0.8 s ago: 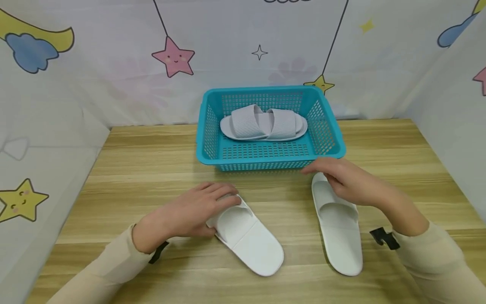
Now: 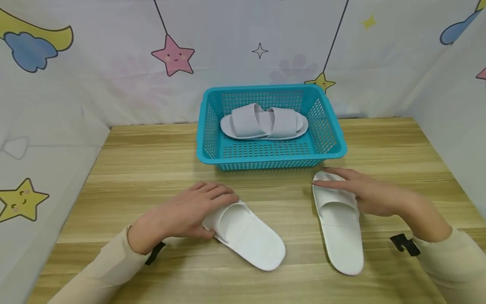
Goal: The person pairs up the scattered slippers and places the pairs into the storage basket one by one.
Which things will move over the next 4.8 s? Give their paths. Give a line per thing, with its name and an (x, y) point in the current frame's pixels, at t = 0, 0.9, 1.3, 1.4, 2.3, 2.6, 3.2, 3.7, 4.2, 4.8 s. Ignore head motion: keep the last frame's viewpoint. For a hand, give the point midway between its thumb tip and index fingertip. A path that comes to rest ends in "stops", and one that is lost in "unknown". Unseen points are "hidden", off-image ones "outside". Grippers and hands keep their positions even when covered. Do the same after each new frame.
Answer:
white slipper: (245, 231) (248, 232) (250, 229) (251, 228) (252, 224) (249, 221) (245, 208) stops
white slipper: (339, 224) (339, 224) (339, 224) (339, 225) (336, 226) (334, 227) (327, 232) (323, 234) (316, 215) (307, 210)
left hand: (223, 215) (226, 217) (227, 216) (227, 215) (228, 213) (226, 211) (223, 202) (221, 199) (223, 201) (225, 203)
right hand: (330, 188) (336, 196) (337, 197) (337, 197) (334, 204) (334, 211) (334, 220) (333, 225) (328, 209) (321, 204)

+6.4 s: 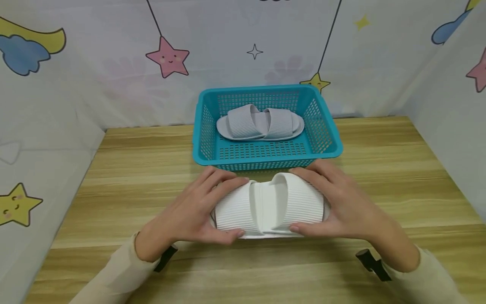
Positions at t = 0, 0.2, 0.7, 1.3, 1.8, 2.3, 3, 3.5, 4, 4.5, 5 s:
white slipper: (254, 211) (254, 211) (258, 210) (257, 210) (257, 207) (262, 199) (272, 180) (270, 160) (264, 139) (258, 131) (256, 134)
white slipper: (276, 207) (275, 207) (274, 205) (272, 206) (272, 202) (278, 195) (289, 177) (287, 158) (279, 138) (270, 130) (267, 132)
left hand: (242, 205) (243, 204) (249, 204) (249, 206) (248, 202) (238, 192) (213, 181) stops
right hand: (286, 199) (283, 199) (280, 197) (276, 202) (276, 197) (284, 191) (297, 173) (295, 155) (290, 134) (278, 128) (275, 128)

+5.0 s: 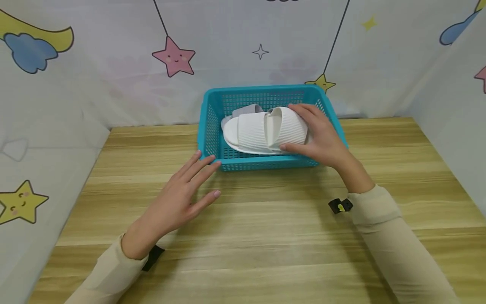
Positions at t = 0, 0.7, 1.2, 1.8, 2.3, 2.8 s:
white slipper: (261, 133) (261, 143) stops
white slipper: (273, 132) (272, 140) (272, 141) stops
right hand: (280, 128) (278, 136) stops

